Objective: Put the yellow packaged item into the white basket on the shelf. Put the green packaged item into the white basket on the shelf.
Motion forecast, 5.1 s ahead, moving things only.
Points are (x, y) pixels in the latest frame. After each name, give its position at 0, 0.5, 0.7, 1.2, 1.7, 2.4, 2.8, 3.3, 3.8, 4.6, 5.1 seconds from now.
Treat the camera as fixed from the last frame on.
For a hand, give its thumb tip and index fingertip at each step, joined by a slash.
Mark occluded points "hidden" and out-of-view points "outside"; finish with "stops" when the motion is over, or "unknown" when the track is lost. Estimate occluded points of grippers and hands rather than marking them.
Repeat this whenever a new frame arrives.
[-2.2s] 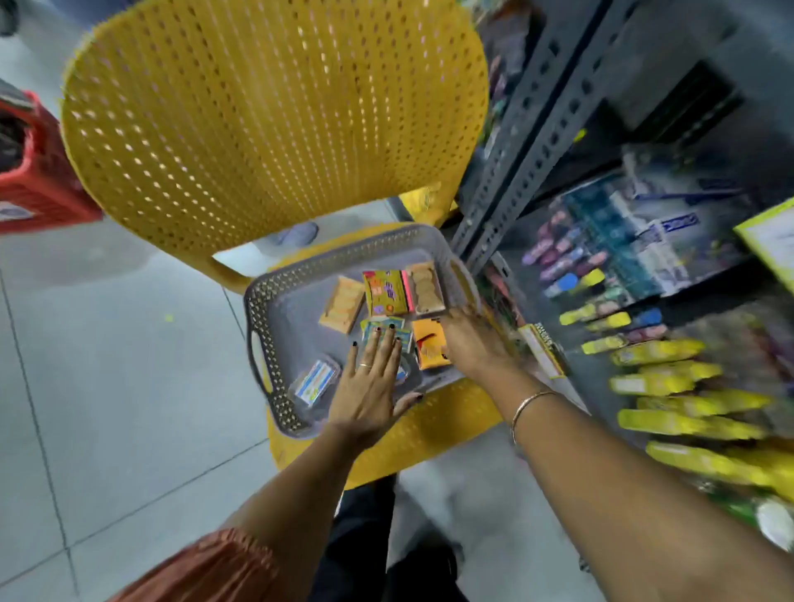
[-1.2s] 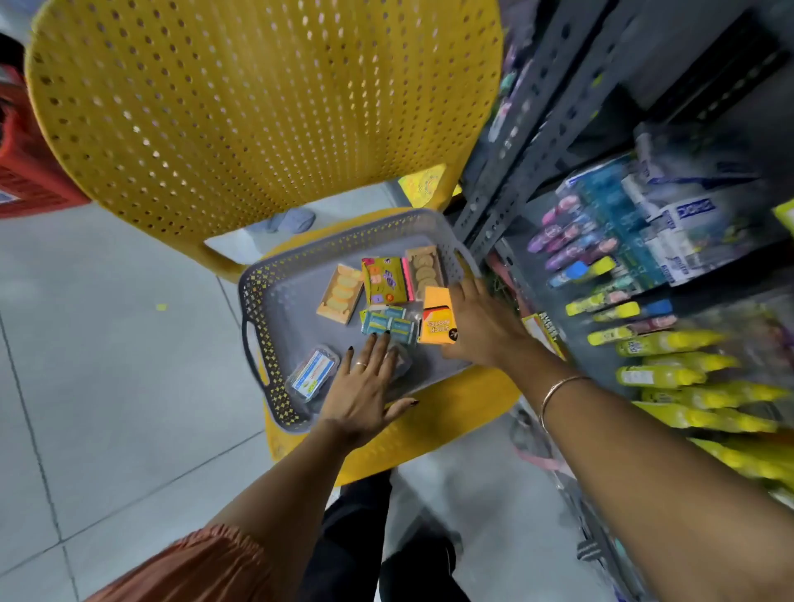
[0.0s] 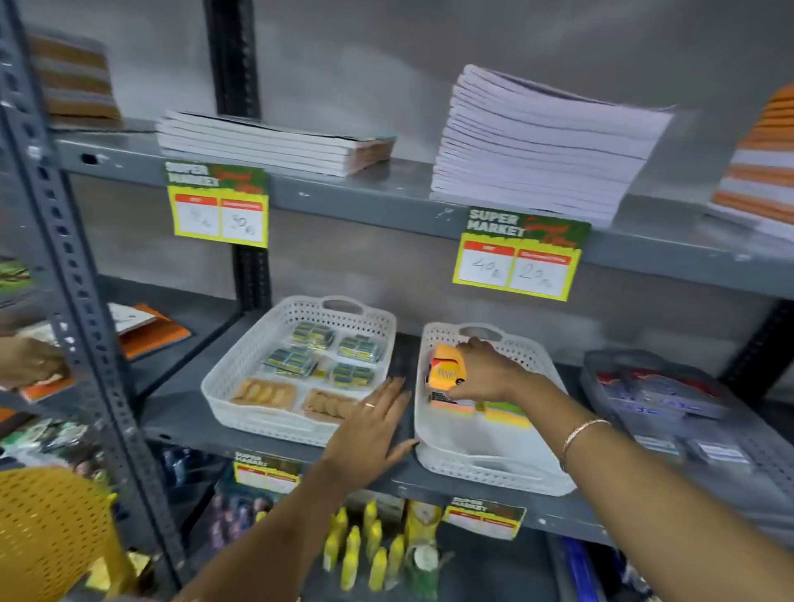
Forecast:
orange-yellow sticky note pack: (445, 370) (461, 429) (453, 433) (444, 435) (453, 438) stops
green striped pack: outside outside outside outside outside outside outside outside outside (279, 334) (348, 348)
left hand: (416, 425)/(397, 400) (418, 480)/(396, 451) (414, 486)/(396, 465) (414, 482)/(397, 453) (391, 500)/(383, 452) outside outside outside outside (192, 409)/(172, 376) (231, 435)/(212, 403)
right hand: (448, 395)/(457, 359) (462, 451)/(470, 402) (458, 453)/(460, 405) (456, 448)/(450, 421) (389, 357)/(395, 345) outside outside outside outside (287, 355)/(295, 317) (356, 368)/(363, 344)

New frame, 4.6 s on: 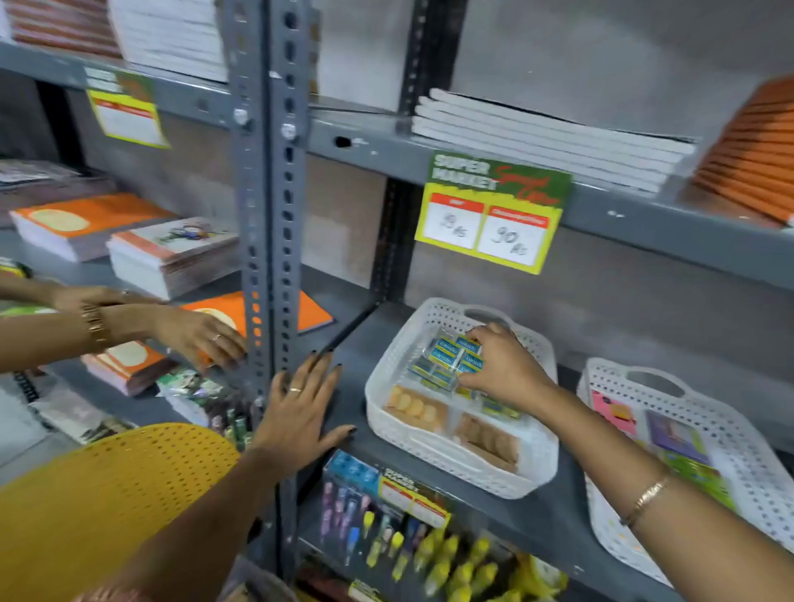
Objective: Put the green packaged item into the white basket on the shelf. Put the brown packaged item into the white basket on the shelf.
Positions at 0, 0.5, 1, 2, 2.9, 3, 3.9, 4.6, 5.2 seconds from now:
green striped pack: (455, 354) (506, 375) (490, 397) (499, 401) stops
brown pack with round pieces: outside outside outside outside outside outside (229, 581) (368, 346) (411, 390)
left hand: (354, 415)/(330, 371) (376, 445)/(353, 402) (379, 444)/(357, 402) (330, 475)/(309, 434) outside outside outside (350, 479)/(329, 422) (372, 452)/(346, 402)
right hand: (458, 378)/(465, 334) (511, 399)/(516, 370) (495, 416)/(493, 372) (338, 370)/(333, 355) outside/(249, 594) outside/(254, 580) (243, 600)/(248, 550) (368, 367)/(382, 336) (419, 417)/(417, 374)

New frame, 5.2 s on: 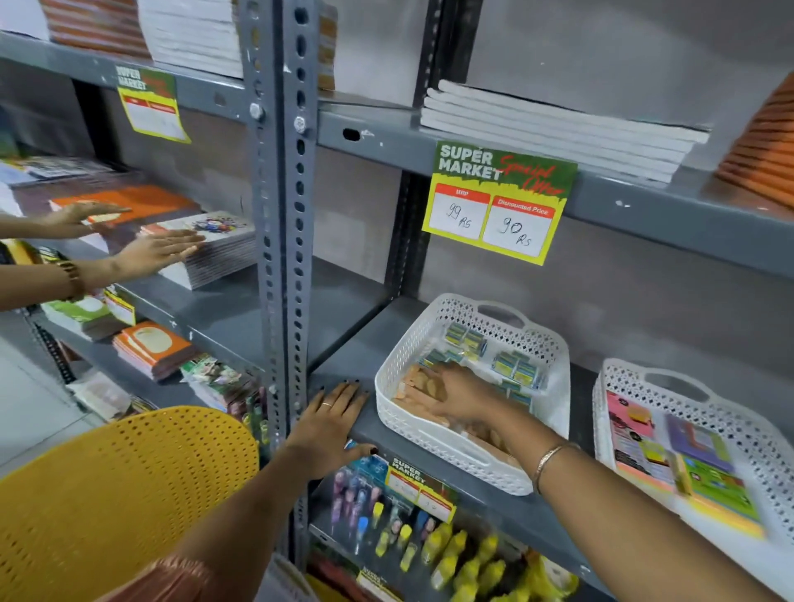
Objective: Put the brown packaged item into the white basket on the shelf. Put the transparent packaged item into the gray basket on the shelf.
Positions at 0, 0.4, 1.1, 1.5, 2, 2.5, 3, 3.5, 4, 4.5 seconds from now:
clear plastic box with blue label: outside outside outside outside outside outside (276, 576) (486, 438) outside outside
left hand: (381, 442)/(358, 393) (377, 440)/(361, 393) (335, 489)/(326, 434) outside outside outside outside (455, 594)/(394, 513) outside outside
right hand: (428, 410)/(428, 369) (426, 418)/(417, 365) (331, 366)/(329, 330) (253, 572)/(234, 553) outside outside (291, 584)/(284, 549) (518, 468)/(512, 420) outside outside

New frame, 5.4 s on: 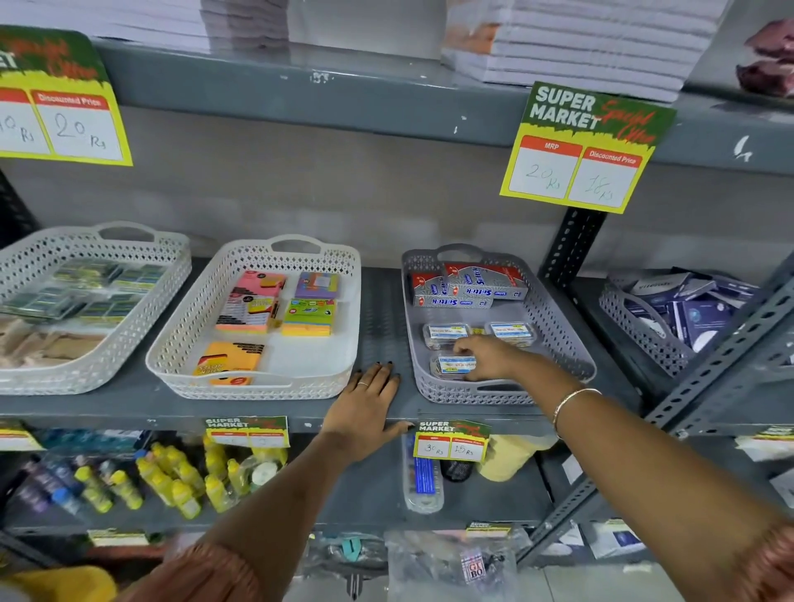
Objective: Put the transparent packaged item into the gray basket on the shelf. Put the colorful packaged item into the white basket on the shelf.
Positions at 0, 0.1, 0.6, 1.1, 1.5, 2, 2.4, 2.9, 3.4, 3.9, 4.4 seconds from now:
colorful yellow and pink pack: outside outside outside outside outside outside outside outside outside outside (124, 262)
left hand: (416, 418)/(399, 365) (412, 417)/(398, 366) (287, 478)/(280, 428) outside outside outside outside outside outside outside (100, 424)/(115, 373)
right hand: (467, 377)/(457, 352) (463, 377)/(455, 344) (285, 291)/(293, 277) outside outside outside outside outside outside outside (131, 290)/(167, 252)

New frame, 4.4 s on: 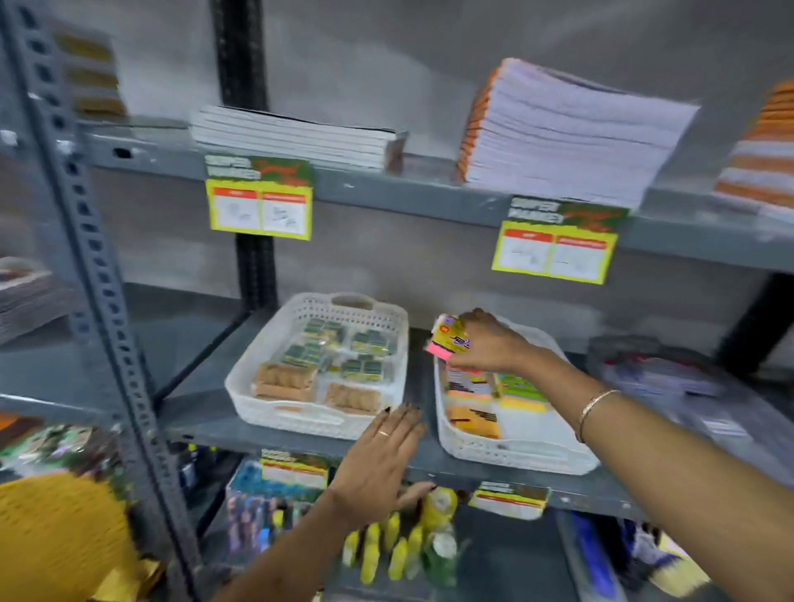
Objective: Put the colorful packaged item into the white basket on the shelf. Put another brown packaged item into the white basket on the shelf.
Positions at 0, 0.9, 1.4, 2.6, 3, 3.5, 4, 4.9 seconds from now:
colorful yellow and pink pack: (449, 336) (533, 427) stops
light brown pack with round pieces: outside outside outside outside outside outside (59, 539) (337, 379)
left hand: (433, 475)/(413, 428) (445, 465)/(415, 446) (448, 470)/(425, 428) outside outside outside outside (236, 455)/(213, 424)
right hand: (445, 359)/(458, 329) (537, 445)/(525, 406) (500, 413)/(492, 381) outside outside outside (60, 568)/(82, 523) (348, 401)/(351, 371)

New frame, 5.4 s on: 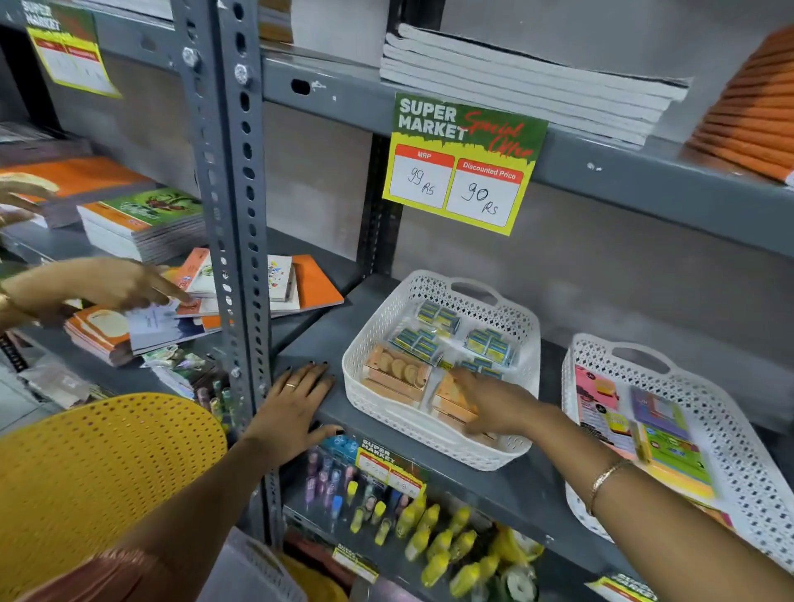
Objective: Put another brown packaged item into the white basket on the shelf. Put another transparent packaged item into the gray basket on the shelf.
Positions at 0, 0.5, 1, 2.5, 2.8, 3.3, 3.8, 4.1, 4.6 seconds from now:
light brown pack with round pieces: (455, 397) (469, 405) (469, 405) (469, 405) (469, 405) (469, 405) (469, 405) (469, 405) hidden
clear plastic box with blue label: outside outside outside outside (278, 430) (637, 380) outside outside outside
left hand: (342, 416)/(318, 391) (302, 465)/(285, 419) outside outside (217, 546)/(188, 507) (598, 494)/(529, 425) outside outside outside
right hand: (465, 431)/(451, 368) (365, 355)/(365, 314) (179, 598)/(159, 571) outside/(199, 573) (298, 452)/(291, 417) (670, 419)/(673, 385) outside outside outside

